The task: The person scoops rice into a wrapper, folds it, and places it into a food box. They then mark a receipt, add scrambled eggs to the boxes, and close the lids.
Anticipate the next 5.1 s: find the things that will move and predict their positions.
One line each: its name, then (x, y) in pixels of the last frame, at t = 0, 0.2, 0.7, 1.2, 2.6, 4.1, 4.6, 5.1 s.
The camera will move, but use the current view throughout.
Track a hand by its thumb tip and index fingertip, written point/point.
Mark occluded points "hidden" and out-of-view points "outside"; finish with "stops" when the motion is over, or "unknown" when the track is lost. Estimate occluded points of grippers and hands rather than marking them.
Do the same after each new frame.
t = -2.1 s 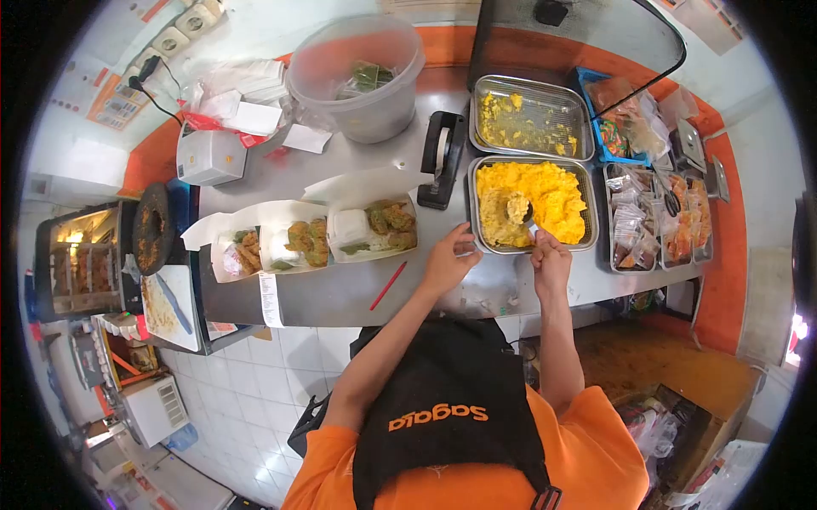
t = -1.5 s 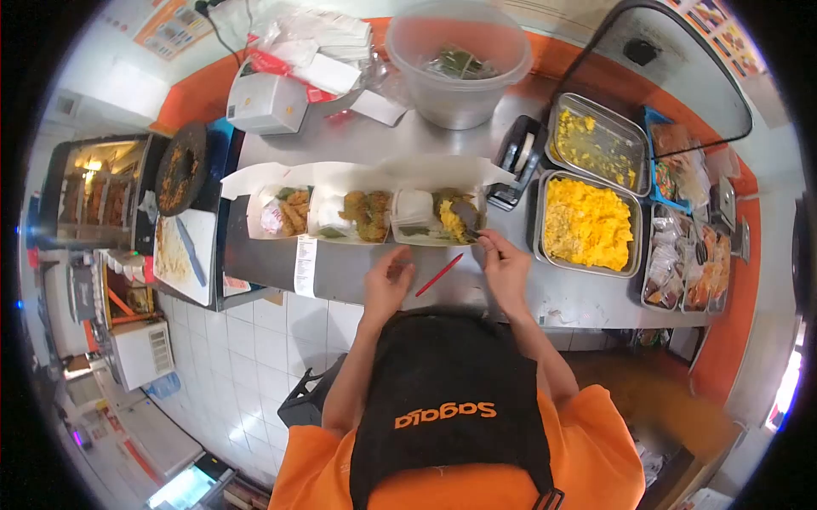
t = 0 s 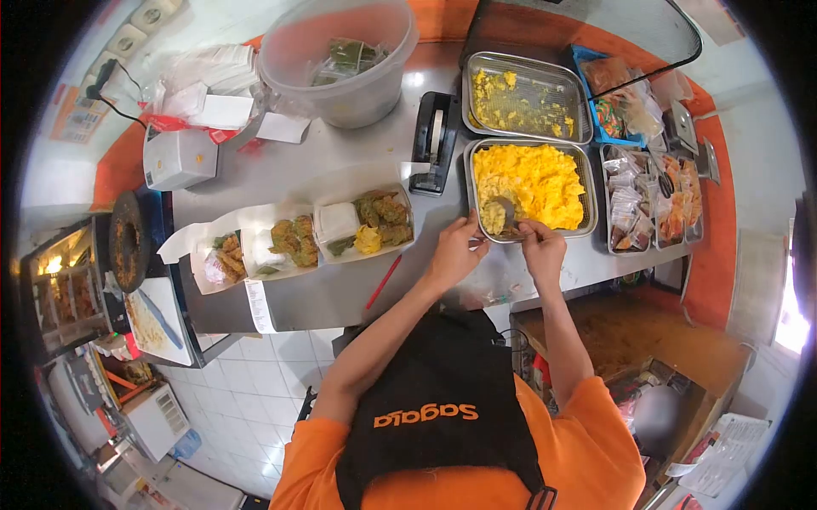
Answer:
metal serving spoon: (507, 214) (524, 214) (428, 220) (306, 242) (499, 201) (482, 204) (250, 244) (241, 254)
left hand: (487, 242)/(483, 211) (487, 244)/(482, 209) (332, 275)/(323, 259) (248, 273)/(244, 265) (491, 251)/(481, 217) (293, 334)/(285, 315) (214, 277)/(181, 256) (220, 278)/(188, 254)
right hand: (524, 229)/(522, 220) (541, 221)/(536, 219) (445, 223)/(437, 221) (307, 256)/(303, 245) (512, 234)/(506, 214) (489, 218)/(485, 214) (246, 259)/(246, 253) (231, 265)/(236, 261)

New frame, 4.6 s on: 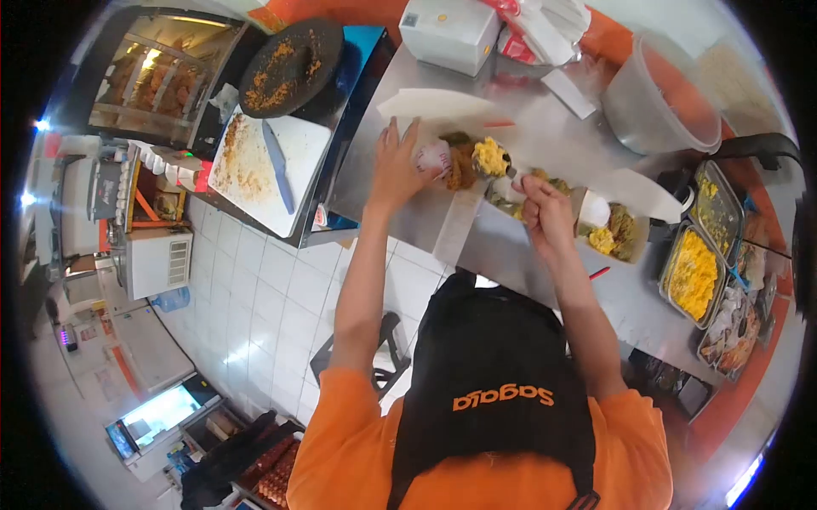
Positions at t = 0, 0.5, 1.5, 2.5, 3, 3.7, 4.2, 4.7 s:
metal serving spoon: (504, 168) (483, 169) (455, 167) (678, 285) stops
small orange sauce packet: hidden hidden hidden hidden (738, 372) (735, 353) (730, 350) (534, 293)
left hand: (436, 168)/(415, 119) (437, 174)/(415, 124) (423, 178)/(411, 141) (432, 276)/(418, 258) (543, 346)/(523, 329) (482, 397)/(470, 395) (510, 389)/(498, 381) (527, 291)/(531, 279)
right hand: (528, 184)/(521, 177) (504, 177)/(497, 174) (478, 196)/(464, 180) (706, 340)/(704, 342) (739, 379)/(739, 378) (730, 359)/(730, 360) (736, 357)/(736, 352) (556, 299)/(554, 283)

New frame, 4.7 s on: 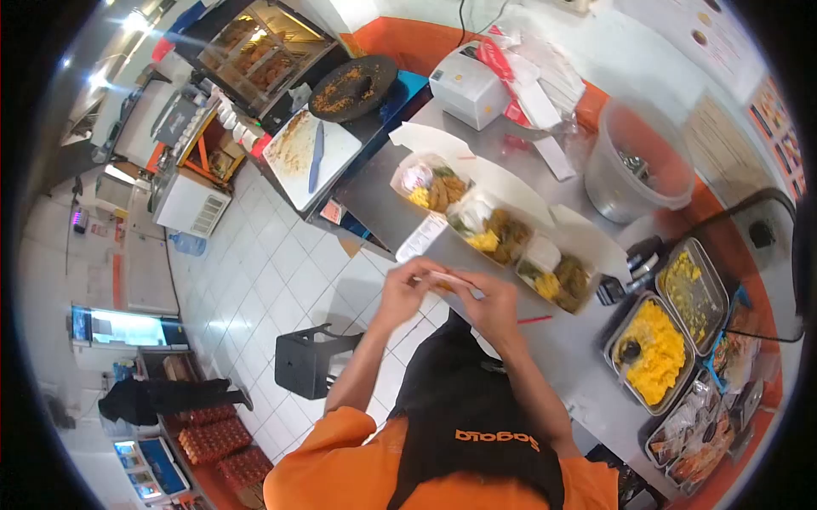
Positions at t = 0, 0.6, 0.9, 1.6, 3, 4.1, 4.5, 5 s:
red pen: (532, 320) (519, 322) (524, 328) (569, 351) (512, 321) (488, 325) stops
white paper receipt: (421, 237) (421, 237) (421, 237) (451, 261) (480, 294) stops
small orange sauce packet: (443, 282) (401, 182) (404, 188) stops
left hand: (438, 278)/(443, 269) (396, 173)/(398, 165) (393, 179)/(393, 163) (452, 297)/(462, 281) (467, 303)/(479, 271) stops
right hand: (454, 283)/(456, 270) (532, 305)/(534, 301) (538, 329)/(541, 313) (549, 343)/(557, 340) (497, 294)/(503, 290) (477, 303)/(483, 299) stops

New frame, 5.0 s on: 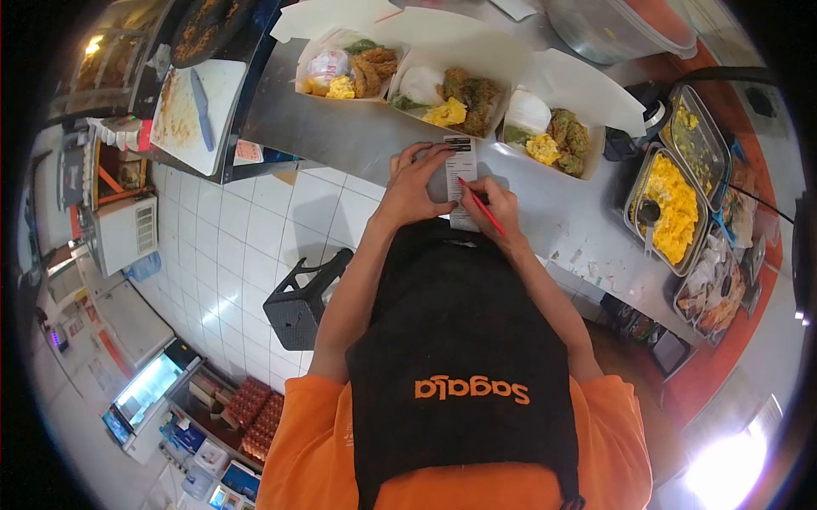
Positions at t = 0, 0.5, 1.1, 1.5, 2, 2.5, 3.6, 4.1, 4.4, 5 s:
red pen: (483, 209) (484, 212) (509, 212) (505, 224) (492, 222) (485, 224) (493, 227) (489, 229) (497, 226) (507, 235)
right hand: (463, 192)/(471, 187) (466, 194)/(473, 192) (491, 191)/(497, 187) (484, 208)/(489, 203) (473, 206)/(478, 201) (467, 208)/(473, 202) (476, 206)/(482, 202) (473, 212)/(477, 210) (481, 213)/(485, 207) (487, 221)/(490, 216)

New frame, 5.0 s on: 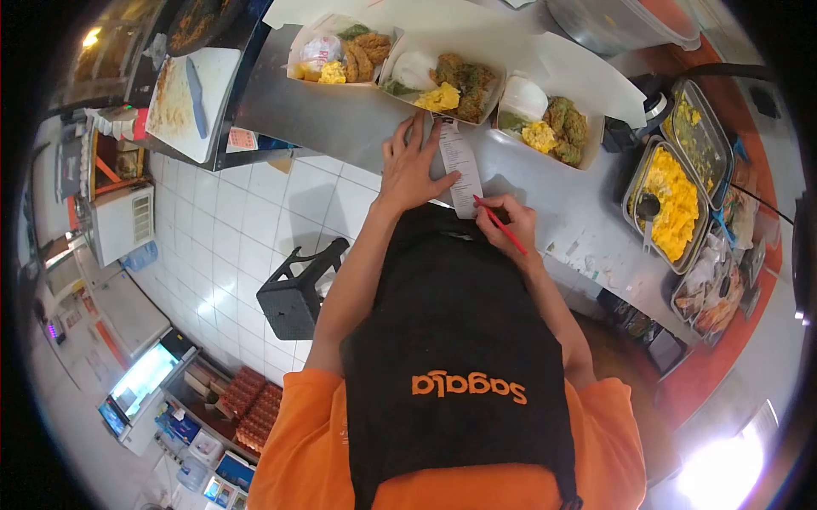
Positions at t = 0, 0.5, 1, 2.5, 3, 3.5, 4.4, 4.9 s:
paper meal box with rice and green chicken: (543, 121) (543, 121) (543, 121) (543, 121) (496, 151) (493, 154) (488, 150) (488, 162)
paper meal box with rice and green chicken: (440, 82) (440, 82) (440, 82) (444, 36) stops
red pen: (500, 224) (492, 224) (505, 225) hidden (608, 197) stops
white paper receipt: (460, 168) (460, 169) (466, 172) hidden (606, 212) stops
left hand: (456, 176)/(438, 123) (456, 177)/(439, 121) (461, 187)/(447, 130) (442, 69)/(425, 58) (436, 123)/(449, 94) (479, 89)/(483, 65) (441, 158)/(463, 126) (428, 170)/(451, 141)
right hand: (479, 210)/(483, 204) (472, 210)/(477, 205) (487, 208)/(490, 199) (601, 171)/(599, 174) (583, 170)/(581, 174) (560, 130)/(566, 111) (550, 199)/(545, 166) (561, 204)/(547, 178)

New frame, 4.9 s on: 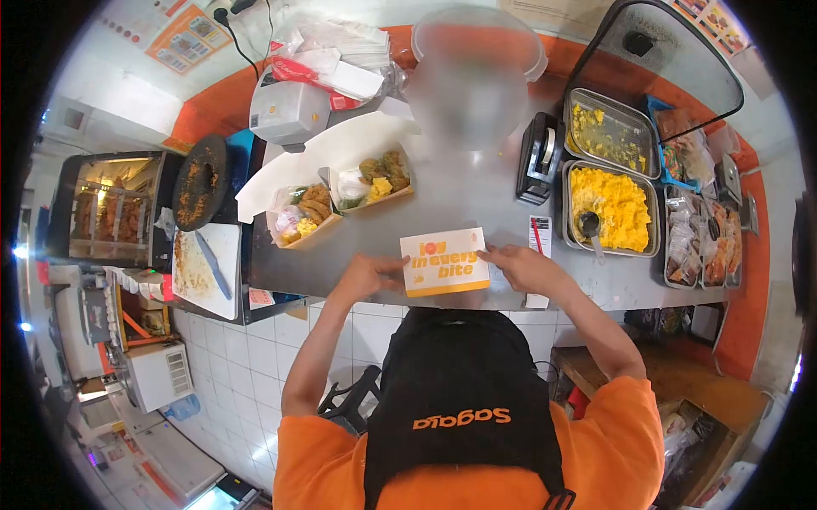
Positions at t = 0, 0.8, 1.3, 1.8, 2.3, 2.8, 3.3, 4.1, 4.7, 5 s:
paper meal box with rice and green chicken: (444, 263) (441, 261) (448, 251) (451, 243) (452, 239) (453, 239) (451, 243) (455, 245) hidden hidden
paper meal box with rice and green chicken: (370, 180) (370, 180) (370, 180) (370, 180) (370, 180) (370, 180) (370, 180) (430, 207) (433, 224) (435, 223)
left hand: (397, 287)/(406, 260) (433, 294)/(442, 257) (448, 284)/(452, 279) (454, 275)/(455, 271) (456, 268)/(451, 260) (455, 273)/(455, 262) (431, 286)/(430, 257) (420, 271)/(414, 248) (369, 221)/(370, 186) (390, 188)/(384, 175)
right hand: (503, 269)/(484, 255) (469, 287)/(447, 265) (548, 174)/(542, 180) (538, 204)/(539, 208) (475, 257)/(475, 261) (463, 266)/(471, 269) (424, 155)/(431, 160) (476, 168)/(475, 170) (493, 185)/(480, 147) (452, 173)/(446, 150)

